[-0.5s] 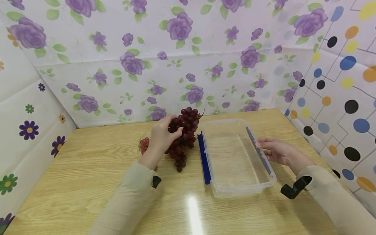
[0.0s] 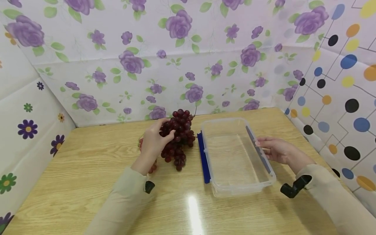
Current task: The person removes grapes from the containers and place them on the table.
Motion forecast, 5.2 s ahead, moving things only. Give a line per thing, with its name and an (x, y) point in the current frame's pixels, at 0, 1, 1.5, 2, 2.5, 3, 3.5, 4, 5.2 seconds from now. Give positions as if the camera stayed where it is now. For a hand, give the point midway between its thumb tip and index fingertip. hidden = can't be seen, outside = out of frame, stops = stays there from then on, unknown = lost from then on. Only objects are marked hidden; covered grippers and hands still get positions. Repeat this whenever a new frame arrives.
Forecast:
dark red grape bunch: (176, 131) (152, 133) (138, 136) (125, 144) (122, 148) (122, 150) (122, 153) (123, 156) (123, 157)
left hand: (171, 125) (146, 130) (131, 133) (120, 140) (117, 146) (117, 147) (117, 148) stops

